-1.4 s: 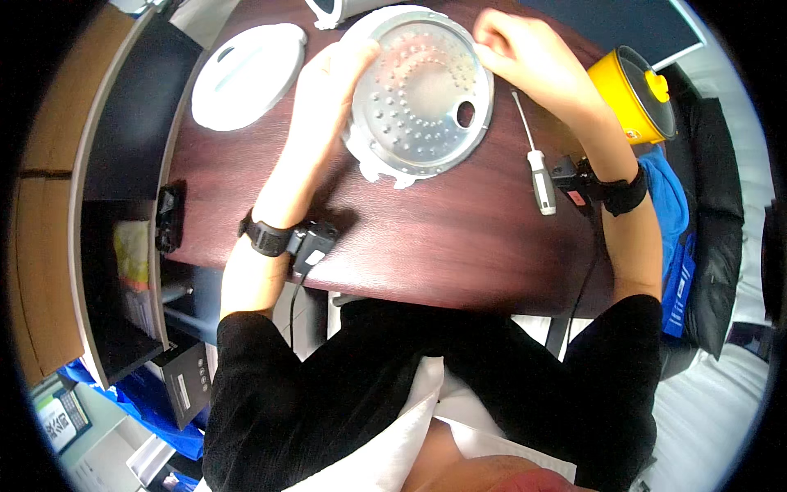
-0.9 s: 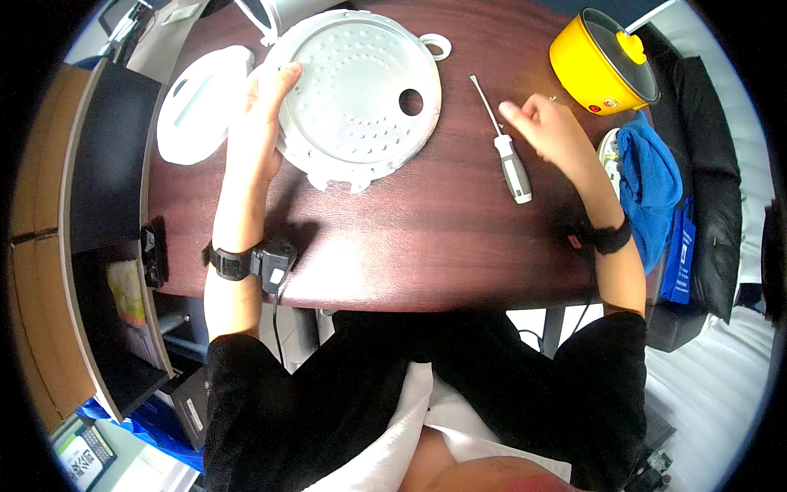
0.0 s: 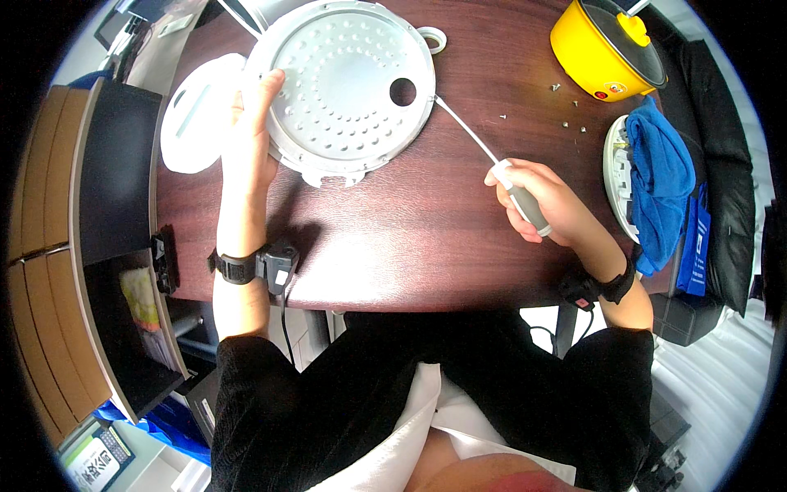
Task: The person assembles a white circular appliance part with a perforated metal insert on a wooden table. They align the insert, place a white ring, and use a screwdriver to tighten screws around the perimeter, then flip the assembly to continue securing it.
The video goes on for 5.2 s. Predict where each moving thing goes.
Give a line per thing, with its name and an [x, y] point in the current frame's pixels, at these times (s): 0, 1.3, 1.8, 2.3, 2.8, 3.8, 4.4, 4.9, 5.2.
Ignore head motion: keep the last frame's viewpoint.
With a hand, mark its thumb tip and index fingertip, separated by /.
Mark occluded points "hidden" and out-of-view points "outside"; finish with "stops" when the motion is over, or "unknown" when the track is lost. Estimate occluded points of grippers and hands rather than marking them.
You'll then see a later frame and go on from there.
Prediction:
screwdriver with grey and white handle: [502, 170] [510, 153] [503, 164] [509, 130] [525, 103] [508, 162] [523, 102] [518, 154] [515, 156]
left hand: [274, 75]/[273, 67] [292, 85]/[280, 75] [280, 81]/[275, 72] [285, 83]/[271, 72] [282, 81]/[273, 70] [278, 81]/[270, 72] [283, 86]/[270, 74] stops
right hand: [505, 170]/[492, 185] [512, 174]/[514, 165] [507, 154]/[492, 183] [511, 149]/[523, 154] [534, 121]/[551, 105] [512, 145]/[509, 188] [529, 122]/[554, 109] [522, 139]/[525, 188] [520, 139]/[523, 188]

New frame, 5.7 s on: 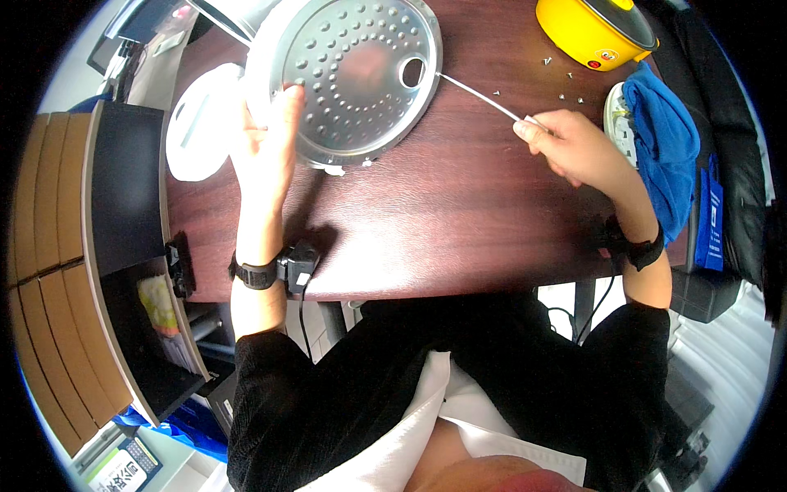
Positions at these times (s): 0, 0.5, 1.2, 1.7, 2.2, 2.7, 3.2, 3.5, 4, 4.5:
screwdriver with grey and white handle: [514, 118] [528, 120] [521, 142] [519, 141] [505, 117] [511, 113] [519, 111] [536, 108] [513, 124] [517, 113]
round dimpled metal plate: [360, 76] [357, 73] [359, 79] [357, 79] [353, 79] [344, 73] [347, 80] stops
left hand: [292, 91]/[276, 77] [288, 85]/[277, 74] [286, 87]/[277, 75] [287, 88]/[276, 77] [293, 93]/[275, 77] [282, 89]/[277, 80] [279, 127]/[276, 92] [281, 117]/[275, 87] [283, 118]/[277, 89] [287, 122]/[283, 96]
right hand: [518, 128]/[538, 148] [545, 129]/[540, 129] [545, 146]/[518, 163] [545, 145]/[514, 165] [525, 138]/[517, 134] [539, 108]/[518, 135] [536, 133]/[539, 109] [557, 119]/[541, 134] [542, 125]/[518, 150] [532, 133]/[540, 118]

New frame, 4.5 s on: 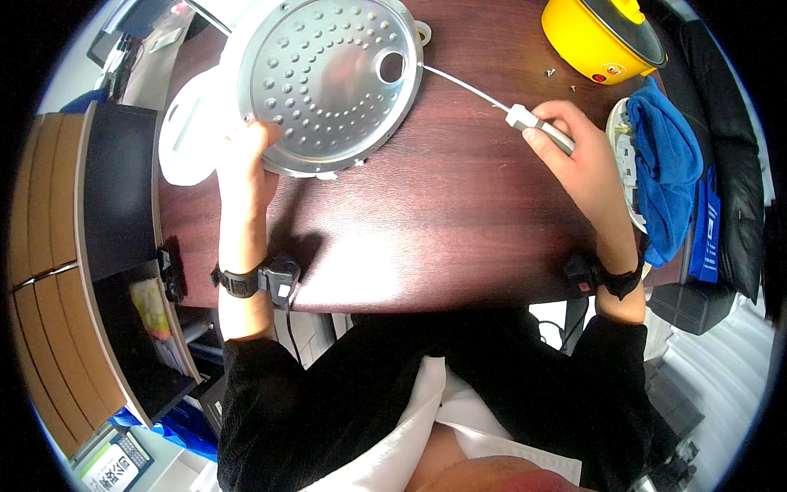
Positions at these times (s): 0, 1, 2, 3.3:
screwdriver with grey and white handle: [512, 113] [510, 116] [509, 105] [515, 74]
right hand: [527, 135]/[536, 119] [543, 116]/[537, 153] [532, 117]/[542, 117] [565, 110]/[581, 80]

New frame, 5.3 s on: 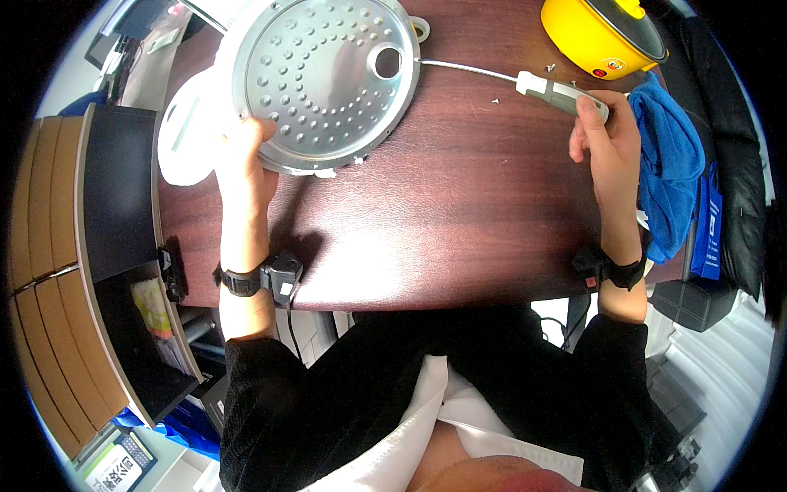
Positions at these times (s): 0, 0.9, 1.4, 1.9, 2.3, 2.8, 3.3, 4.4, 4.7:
screwdriver with grey and white handle: [523, 81] [499, 129] [507, 149] [517, 107] [513, 106] [526, 66] [514, 58] [521, 30] [544, 98]
round dimpled metal plate: [328, 77] [345, 77] [325, 78] [331, 77] [331, 76] [331, 79] [323, 79] stops
small metal screw: hidden hidden hidden hidden hidden hidden hidden [404, 53] [448, 35]
left hand: [264, 121]/[260, 92] [273, 129]/[273, 123] [260, 115]/[260, 90] [259, 116]/[262, 92] [264, 114]/[268, 98] [275, 113]/[276, 93] [270, 106]/[273, 86] [270, 109]/[271, 90] [273, 109]/[271, 93]
right hand: [581, 99]/[580, 99] [554, 126]/[549, 101] [529, 172]/[535, 167] [536, 137]/[546, 120] [532, 135]/[540, 117] [560, 83]/[560, 69] [548, 64]/[562, 64] [558, 40]/[559, 14] [563, 109]/[563, 134]

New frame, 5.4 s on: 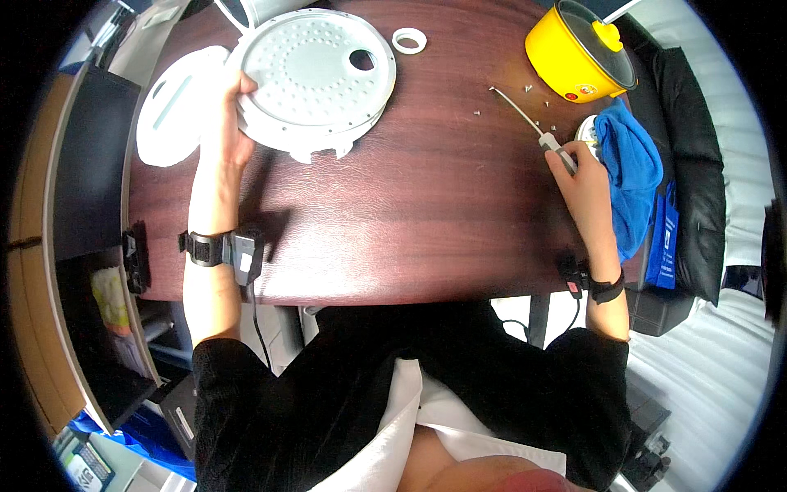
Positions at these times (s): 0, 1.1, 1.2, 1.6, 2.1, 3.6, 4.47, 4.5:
screwdriver with grey and white handle: [544, 137] [526, 176] [499, 198] [537, 173] stops
round dimpled metal plate: [315, 69] [329, 69] [331, 68] [318, 70] [281, 49] [414, 26] [408, 20] [408, 20]
large white plastic lid frame: [312, 84] [326, 83] [329, 81] [326, 80] [323, 75] [283, 62] stops
small metal screw: [492, 89] [477, 114] [477, 114] hidden hidden hidden hidden hidden
left hand: [244, 77]/[245, 84] [262, 81]/[261, 76] [267, 78]/[261, 71] [242, 65]/[255, 57] [252, 60]/[264, 53] [231, 58]/[229, 55] [227, 55]/[233, 53] [225, 54]/[233, 52]
right hand: [549, 154]/[563, 155] [537, 199]/[555, 185] [517, 218]/[530, 197] [469, 152]/[476, 124] [305, 112]/[330, 96] [464, 29]/[471, 38] [249, 29]/[253, 47] [251, 28]/[255, 48]

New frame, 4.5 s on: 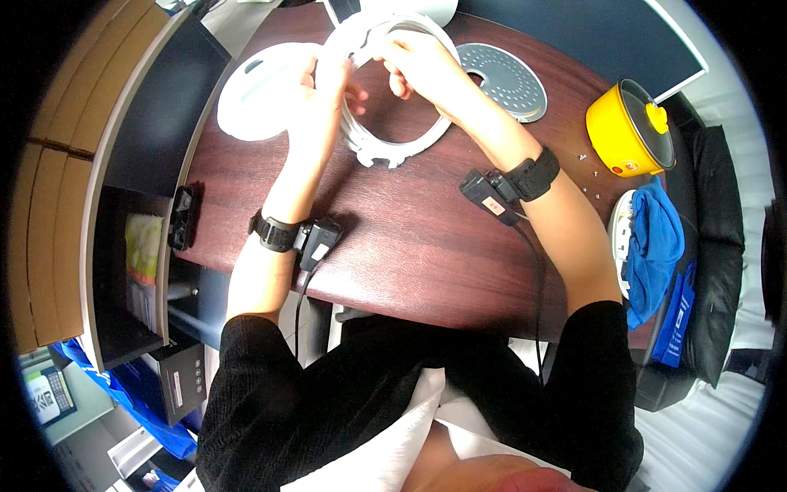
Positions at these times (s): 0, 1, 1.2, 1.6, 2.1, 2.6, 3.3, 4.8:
left hand: [346, 59]/[348, 59] [348, 63]/[352, 65] [347, 64]/[344, 66] [348, 67]/[355, 67] [355, 73]/[362, 80] [364, 82]/[363, 80] [363, 75]/[372, 73] [364, 75]/[387, 74]
right hand: [374, 45]/[370, 63] [360, 64]/[355, 68] [372, 36]/[362, 38] [364, 45]/[358, 59] [363, 55]/[357, 70] [400, 34]/[391, 53] [397, 31]/[392, 67] [392, 43]/[391, 71]

